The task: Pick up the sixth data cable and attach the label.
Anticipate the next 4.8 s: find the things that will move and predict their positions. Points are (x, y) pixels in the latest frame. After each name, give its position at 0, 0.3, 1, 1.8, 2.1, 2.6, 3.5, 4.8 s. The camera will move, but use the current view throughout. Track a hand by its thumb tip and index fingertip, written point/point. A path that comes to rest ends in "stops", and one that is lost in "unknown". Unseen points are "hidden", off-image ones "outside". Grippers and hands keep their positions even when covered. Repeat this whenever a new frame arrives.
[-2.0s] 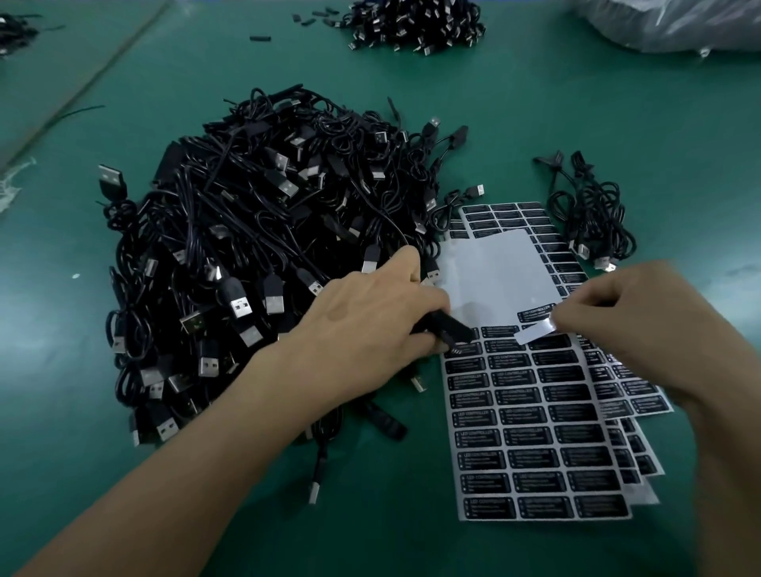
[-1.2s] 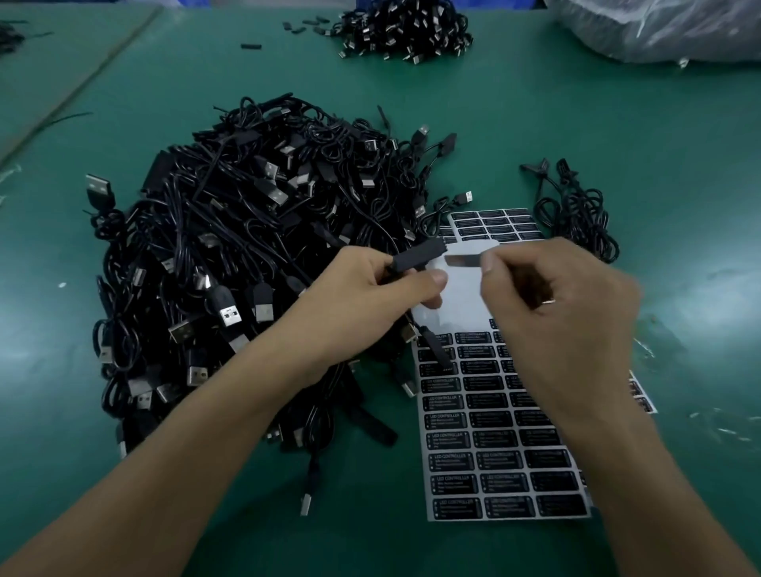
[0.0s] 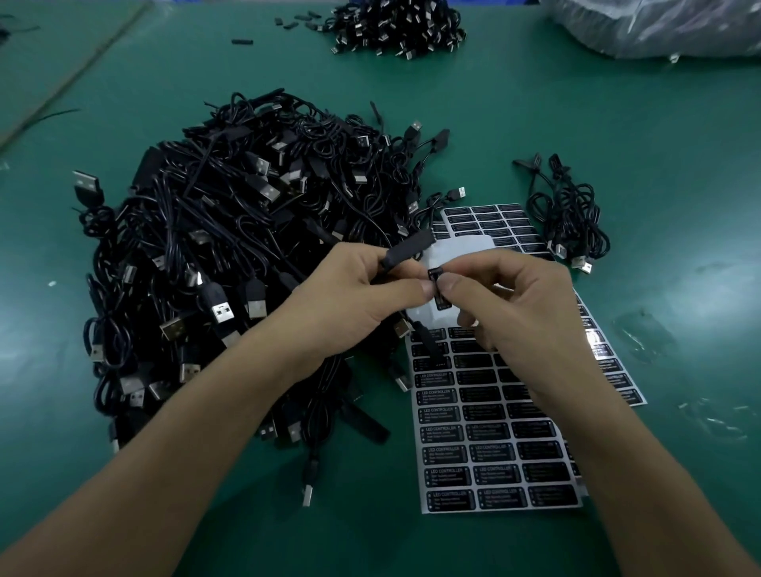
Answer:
black USB data cable: (398, 255) (400, 258) (421, 252) (419, 320) (418, 322) (418, 324) (418, 326) (425, 329)
small black label sticker: (439, 289) (437, 294) (452, 257) (446, 259) (440, 264) (438, 264) (434, 267) (429, 274)
left hand: (426, 287)/(431, 299) (430, 293)/(431, 306) (407, 256)/(434, 293) (432, 295)/(437, 297) (432, 302)/(429, 296) (435, 301)/(430, 295) (437, 304)/(429, 297) (441, 316)/(427, 301)
right hand: (438, 279)/(439, 278) (438, 289)/(437, 289) (452, 267)/(460, 259) (460, 264)/(449, 259) (442, 266)/(444, 267) (440, 266)/(441, 266) (441, 267)/(442, 268) (432, 272)/(434, 272)

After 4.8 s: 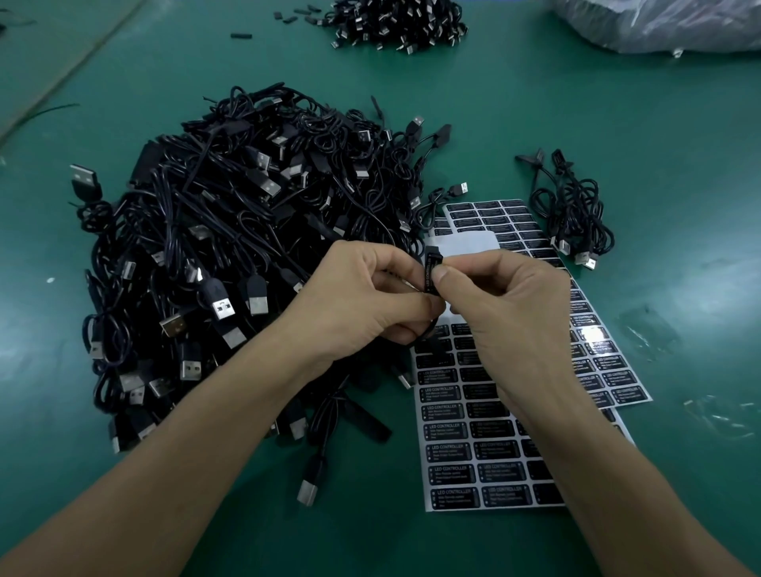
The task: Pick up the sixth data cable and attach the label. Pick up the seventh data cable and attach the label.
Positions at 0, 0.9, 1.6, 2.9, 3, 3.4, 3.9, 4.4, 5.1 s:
black USB data cable: (428, 326) (427, 329) (427, 331) (431, 326) (432, 326) (430, 326) (434, 326) (434, 327) (394, 259)
left hand: (444, 313)/(431, 298) (440, 310)/(429, 296) (440, 312)/(427, 299) (438, 298)/(430, 299) (436, 299)/(427, 300) (431, 300)/(427, 303) (436, 304)/(436, 304) (449, 287)/(428, 309) (309, 155)/(302, 213)
right hand: (436, 269)/(437, 268) (438, 271)/(440, 271) (435, 271)/(440, 271) (436, 270)/(439, 269) (435, 270)/(437, 269) (430, 274)/(436, 272) (425, 274)/(436, 255) (442, 251)/(427, 269) (401, 300)/(390, 308)

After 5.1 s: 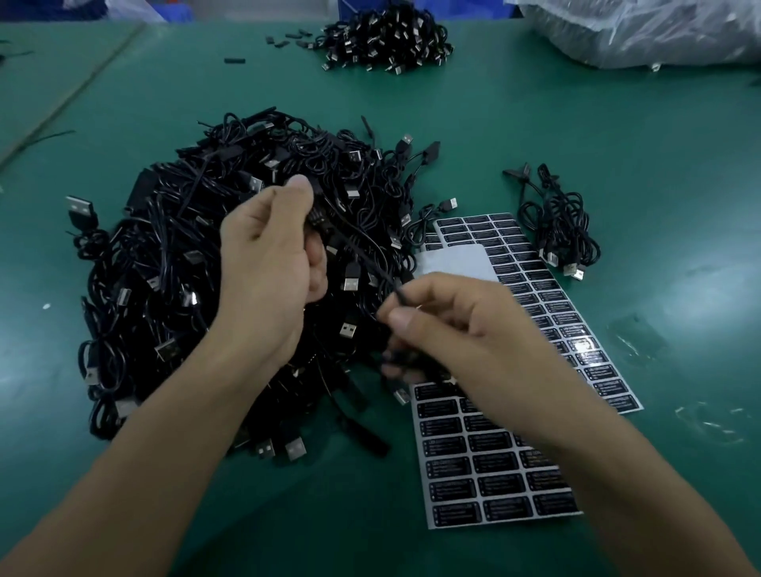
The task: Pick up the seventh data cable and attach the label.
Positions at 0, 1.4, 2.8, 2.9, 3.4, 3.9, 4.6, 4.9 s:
black USB data cable: (383, 280) (569, 226) stops
black USB data cable: hidden (361, 232) (345, 437) (345, 435) (347, 437) (321, 462) (321, 471) (320, 469)
small black label sticker: hidden hidden (492, 306) (492, 306) (492, 306) (467, 300) (455, 310) (454, 315)
partly used sheet of black labels: (482, 416) (482, 416) (485, 375) (479, 373) (485, 367) (472, 378) (469, 387) (461, 388)
left hand: (299, 180)/(293, 237) (309, 203)/(322, 222) (414, 286)/(416, 298) (406, 282)/(418, 299) (417, 271)/(440, 287) (464, 319)/(410, 303) (462, 321)/(397, 308) (457, 332)/(397, 307)
right hand: (391, 318)/(380, 328) (369, 228)/(364, 233) (485, 286)/(490, 271) (480, 304)/(478, 305) (494, 300)/(479, 292) (471, 304)/(460, 292) (457, 311)/(453, 300) (452, 311)/(449, 301)

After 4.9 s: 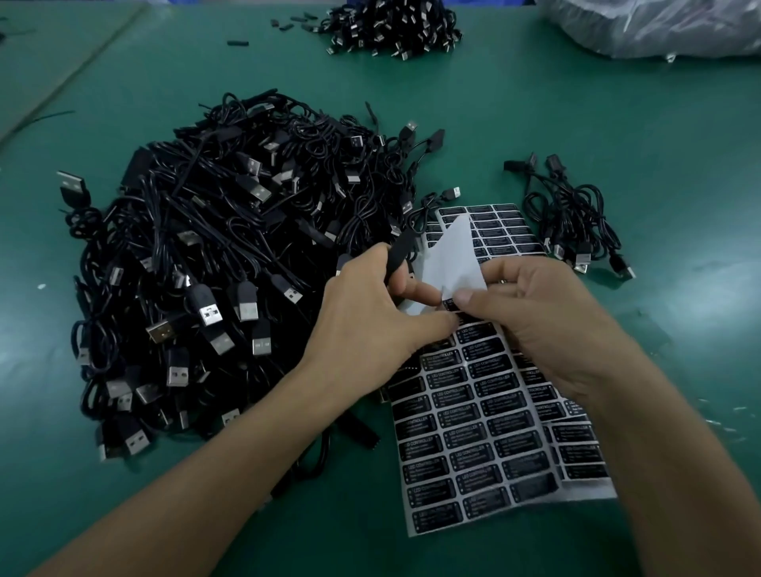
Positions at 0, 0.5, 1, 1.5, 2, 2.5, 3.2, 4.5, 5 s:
black USB data cable: (313, 456) (315, 457) (314, 457) (313, 457) (316, 459) (316, 451) (321, 437) (330, 436) (331, 438)
small black label sticker: (453, 303) (458, 304) (455, 304) (461, 302) (462, 304) (468, 297) (446, 266) stops
left hand: (456, 322)/(395, 294) (454, 325)/(402, 303) (450, 325)/(401, 300) (437, 298)/(406, 299) (460, 320)/(401, 300) (443, 301)/(395, 295) (425, 268)/(372, 272) (417, 284)/(459, 292) (429, 295)/(469, 281)
right hand: (452, 301)/(449, 291) (460, 288)/(461, 282) (452, 287)/(463, 277) (456, 273)/(470, 293) (449, 278)/(460, 301) (465, 285)/(476, 312) (449, 270)/(454, 281) (448, 262)/(445, 272) (449, 265)/(446, 280)

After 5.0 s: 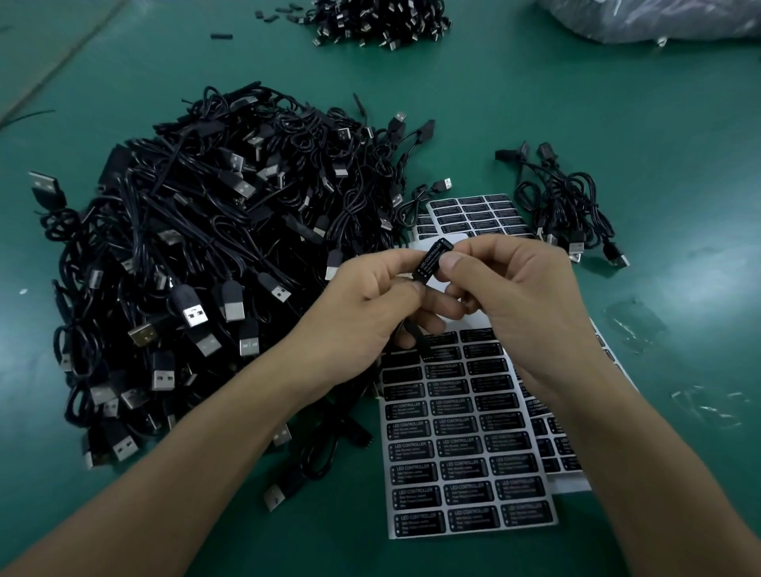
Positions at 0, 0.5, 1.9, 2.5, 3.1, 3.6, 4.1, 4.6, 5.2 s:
left hand: (420, 289)/(460, 273) (422, 291)/(455, 265) (430, 296)/(447, 272) (429, 298)/(447, 274) (433, 300)/(448, 276) (432, 299)/(449, 275) (435, 298)/(448, 276) (429, 283)/(435, 290) (440, 288)/(421, 302)
right hand: (440, 258)/(437, 274) (438, 257)/(439, 272) (438, 261)/(438, 278) (439, 263)/(439, 280) (439, 263)/(438, 280) (440, 262)/(439, 282) (440, 261)/(440, 281) (436, 269)/(440, 286) (424, 266)/(426, 279)

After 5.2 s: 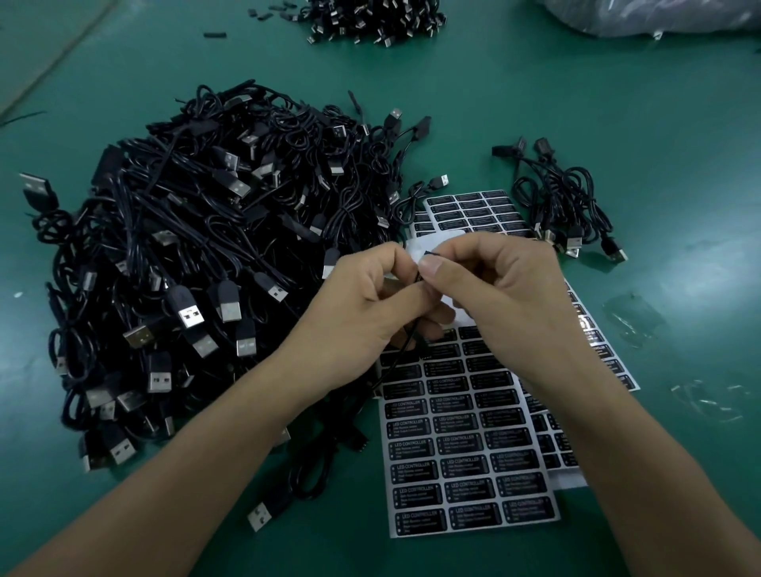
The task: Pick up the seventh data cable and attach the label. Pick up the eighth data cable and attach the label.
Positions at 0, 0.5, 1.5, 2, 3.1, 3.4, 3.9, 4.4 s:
black USB data cable: (327, 440) (381, 376) (563, 195) (562, 186) stops
black USB data cable: hidden hidden hidden hidden (362, 232) (327, 275) (301, 336) (345, 414)
left hand: (438, 285)/(419, 299) (388, 216)/(378, 245) (303, 184)/(326, 204) (269, 166)/(298, 202) (281, 173)/(297, 204) (272, 150)/(322, 187) (354, 178)/(398, 233) (425, 264)/(398, 311)
right hand: (421, 263)/(424, 276) (356, 334)/(367, 325) (564, 154)/(558, 181) (344, 245)/(356, 265) (365, 203)/(394, 221) (349, 286)/(334, 306) (470, 237)/(467, 244) (476, 277)/(486, 246)

